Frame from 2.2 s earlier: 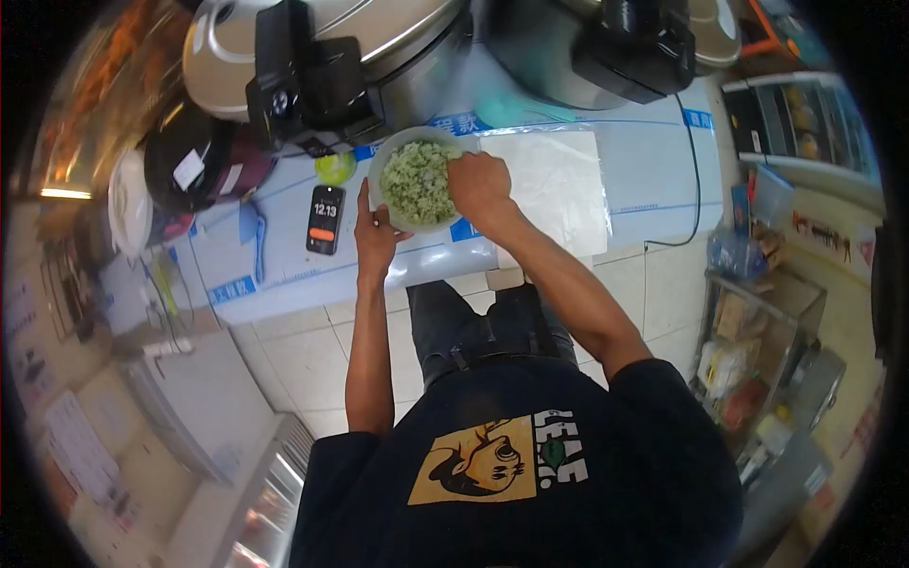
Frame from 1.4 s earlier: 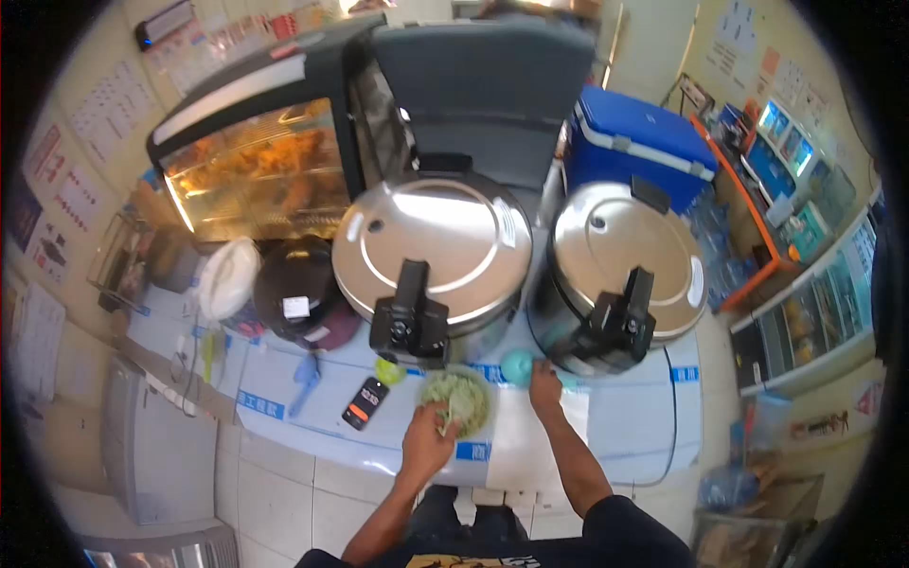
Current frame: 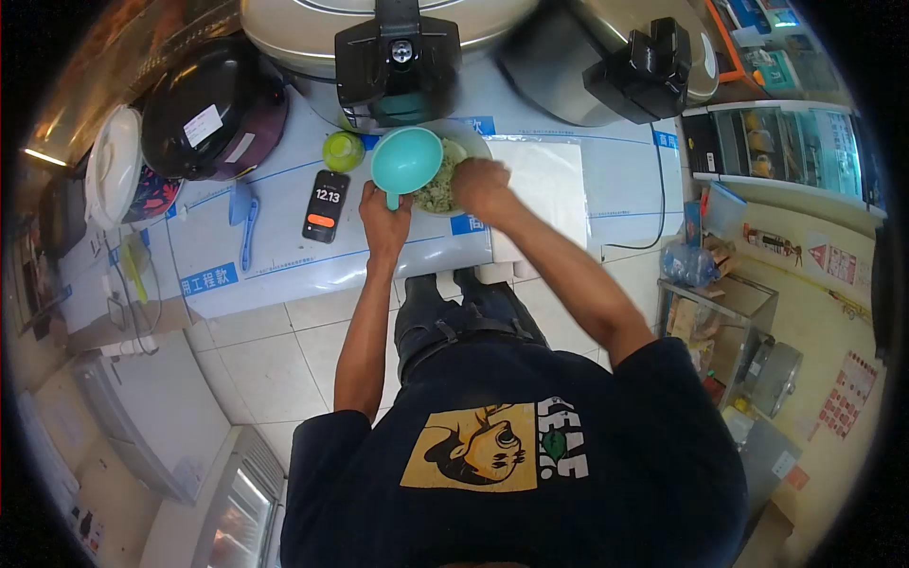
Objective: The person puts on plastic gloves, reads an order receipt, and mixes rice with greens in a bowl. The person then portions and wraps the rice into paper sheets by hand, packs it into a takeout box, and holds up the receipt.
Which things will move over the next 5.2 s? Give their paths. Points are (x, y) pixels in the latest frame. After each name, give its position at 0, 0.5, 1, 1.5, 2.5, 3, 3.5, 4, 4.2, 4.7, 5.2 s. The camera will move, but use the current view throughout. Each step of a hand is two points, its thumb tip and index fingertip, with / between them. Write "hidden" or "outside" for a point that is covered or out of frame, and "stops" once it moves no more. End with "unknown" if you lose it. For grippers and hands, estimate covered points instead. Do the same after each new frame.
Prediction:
teal plastic scoop: (406, 162) (396, 174) (390, 173) (403, 191) (429, 172) (429, 167) (432, 146) (429, 149) (424, 147) (413, 161) (441, 171)
white rice paddle: (443, 177) (438, 192) (441, 188) (468, 181) (447, 168) (475, 160) (453, 181) (435, 198) (437, 194) (483, 183) (469, 166)
round portion of green rice: hidden hidden hidden hidden (439, 171) (434, 167) (435, 146) (431, 147) (426, 145) (415, 160) (446, 170)
left hand: (406, 192)/(400, 193) (414, 206)/(406, 208) (412, 210)/(398, 216) (382, 231)/(372, 239) (415, 202)/(407, 221) (406, 202)/(397, 215) (408, 178)/(402, 185) (405, 181)/(400, 190) (407, 183)/(407, 196) (390, 196)/(380, 210) (416, 205)/(403, 213)
right hand: (467, 186)/(467, 185) (453, 187)/(463, 184) (454, 179)/(464, 176) (491, 172)/(499, 177) (471, 196)/(476, 195) (508, 176)/(517, 185) (468, 172)/(480, 170) (441, 193)/(452, 189) (452, 194)/(467, 191) (509, 188)/(519, 191) (492, 204)/(493, 196)

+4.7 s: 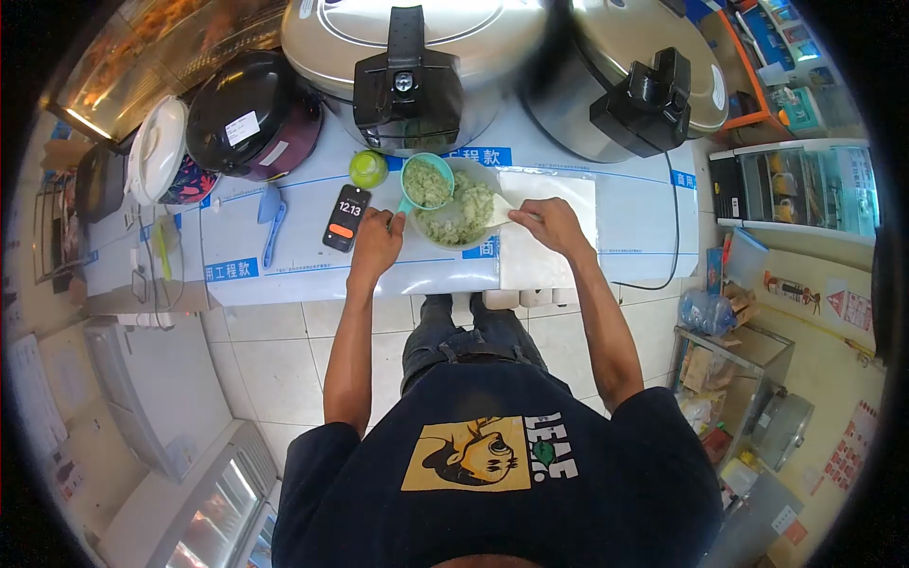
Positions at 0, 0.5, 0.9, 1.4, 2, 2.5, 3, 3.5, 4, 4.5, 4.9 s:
teal plastic scoop: (426, 183) (451, 194) (454, 196) (448, 196) (448, 202) (457, 199) (451, 205) (438, 195) stops
white rice paddle: (489, 209) (473, 190) (492, 200) (457, 198) (452, 204) (469, 193) (450, 209) (464, 200) (464, 197) (448, 200) (462, 195)
round portion of green rice: (428, 182) (454, 193) (458, 194) (450, 193) (450, 199) (458, 200) (458, 200) (438, 193) (448, 201) stops
left hand: (402, 213)/(392, 225) (425, 224)/(414, 230) (434, 228)/(423, 237) (428, 229)/(420, 237) (425, 232)/(416, 251) (434, 234)/(421, 248) (424, 234)/(409, 250) (417, 230)/(404, 244) (423, 233)/(406, 244) (426, 228)/(409, 241) (418, 230)/(399, 244)
right hand: (512, 215)/(523, 219) (495, 229)/(497, 222) (503, 237)/(504, 221) (490, 222)/(486, 227) (494, 218)/(488, 230) (498, 222)/(495, 229) (486, 236)/(484, 244) (491, 231)/(488, 240) (489, 225)/(485, 236) (474, 230)/(475, 242) (490, 223)/(486, 237)

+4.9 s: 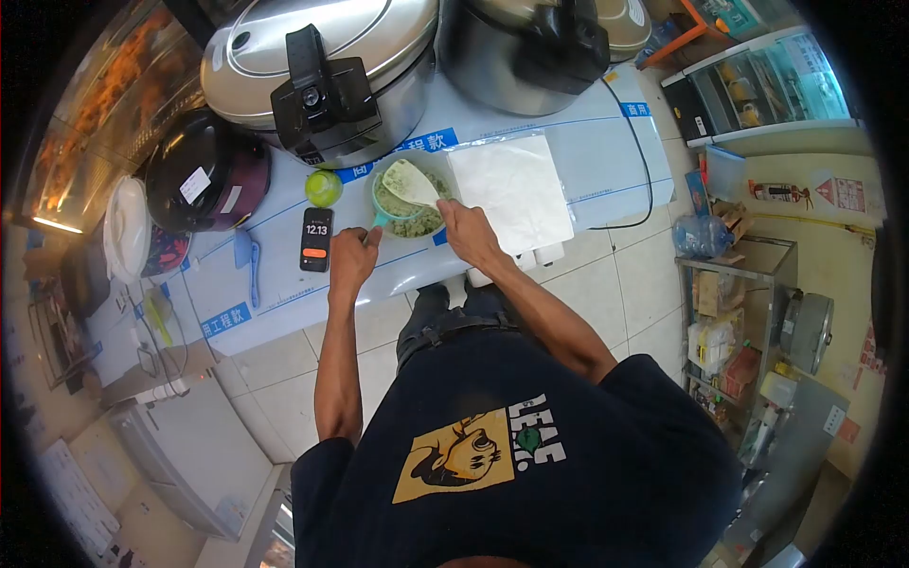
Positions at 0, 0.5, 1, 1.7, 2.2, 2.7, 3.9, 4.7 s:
teal plastic scoop: (398, 195) (378, 208) (521, 202) (506, 194) (506, 187) (396, 200) (373, 204) (373, 204)
round portion of green rice: (399, 193) (378, 204) (528, 193) hidden hidden (514, 191) stops
left hand: (378, 230)/(365, 248) (372, 249)/(376, 268) (519, 255)/(513, 255) (502, 231)/(484, 207) (497, 230)/(475, 207) (461, 258)/(450, 250) (498, 154)/(496, 141) (485, 173)/(495, 160)
right hand: (442, 202)/(445, 217) (433, 183)/(445, 174) (537, 224)/(530, 226) (535, 212)/(542, 204) (534, 208)/(541, 203) (443, 211)/(446, 194) (523, 157)/(517, 143) (529, 172)/(525, 173)

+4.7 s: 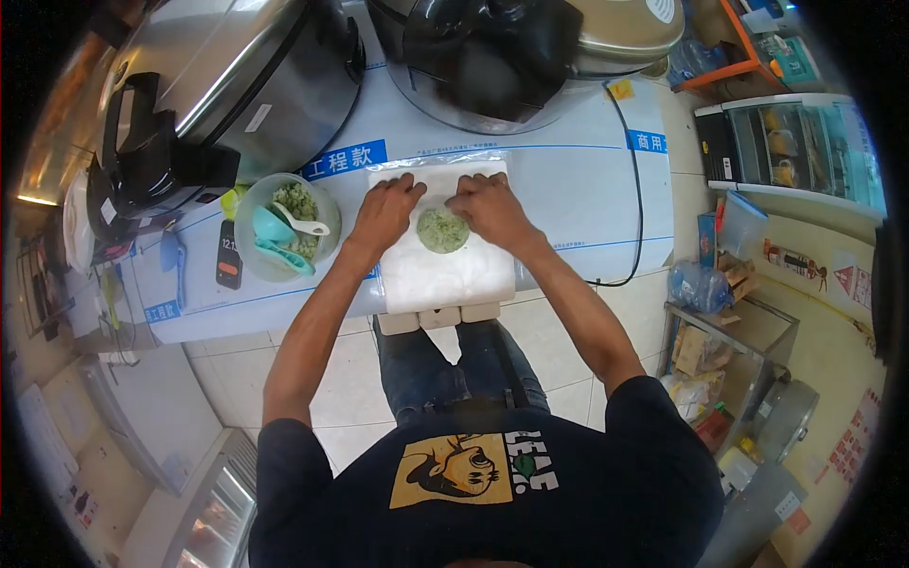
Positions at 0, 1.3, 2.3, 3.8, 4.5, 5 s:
white wrapping paper sheet: (445, 247) (441, 242) (445, 236) stops
left hand: (402, 209)/(418, 193) (435, 279)/(435, 274) (405, 269)/(402, 265) (428, 251)/(437, 236) (421, 239)/(425, 208) (432, 241)/(434, 205)
right hand: (460, 215)/(456, 214) (473, 259)/(450, 240) (510, 279)/(503, 264) (475, 263)/(473, 245) (454, 221)/(457, 214) (451, 221)/(455, 215)

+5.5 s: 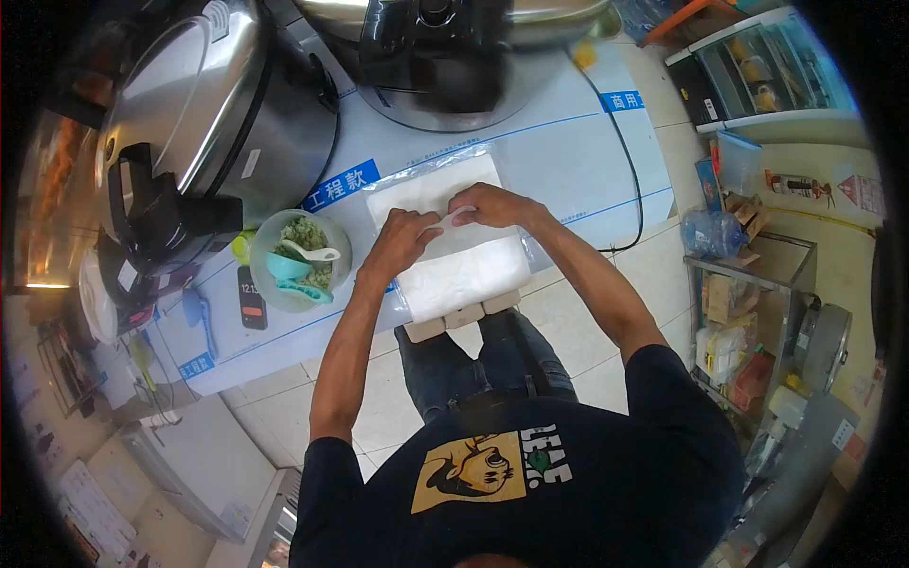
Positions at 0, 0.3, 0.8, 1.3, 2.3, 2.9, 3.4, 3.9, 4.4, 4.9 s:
white wrapping paper sheet: (452, 233) (450, 229) (445, 232) (449, 231) (445, 242) (445, 240) (447, 237) (445, 230) (611, 213) (759, 175)
left hand: (440, 233)/(437, 223) (441, 232)/(438, 219) (445, 242)/(440, 222) (415, 241)/(415, 217) (412, 268)/(418, 253) (417, 272)/(421, 258) (424, 252)/(416, 248) (434, 240)/(429, 233) (585, 193)/(598, 202) (750, 156)/(745, 168)
right hand: (456, 228)/(452, 217) (453, 219)/(456, 211) (446, 259)/(453, 215) (478, 225)/(478, 208) (488, 245)/(480, 240) (484, 251)/(478, 240) (473, 230)/(480, 219) (460, 232)/(464, 217) (612, 213)/(631, 204) (768, 173)/(765, 170)

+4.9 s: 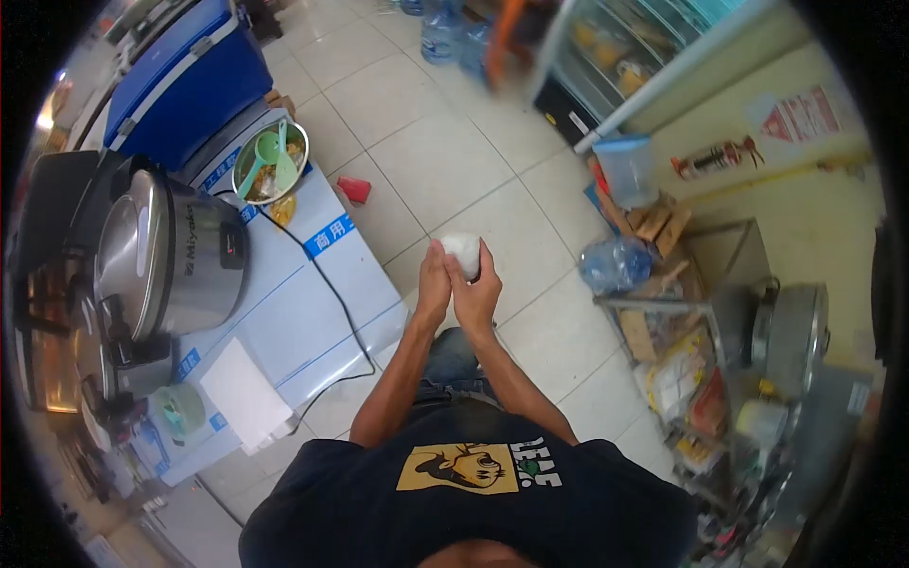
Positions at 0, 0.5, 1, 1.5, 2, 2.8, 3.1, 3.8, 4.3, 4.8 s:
white wrapping paper sheet: (460, 254) (489, 29) outside outside (168, 38) (141, 117) (125, 116) (133, 130) stops
clear plastic glove: hidden hidden hidden hidden (124, 154) (124, 154) (123, 157) (86, 145) (77, 149) (73, 155)
left hand: (431, 241)/(453, 250) (462, 31)/(488, 37) outside outside (168, 39)/(168, 47) (146, 119)/(148, 125) (129, 117)/(134, 112) (98, 117)/(100, 115) (73, 141)/(67, 149) (65, 149)/(63, 153)
right hand: (450, 255)/(477, 238) (492, 26)/(495, 32) outside outside (168, 34)/(166, 40) (134, 119)/(131, 129) (110, 153)/(111, 159) (76, 137)/(79, 137) (70, 147)/(71, 149) (74, 145)/(73, 147)

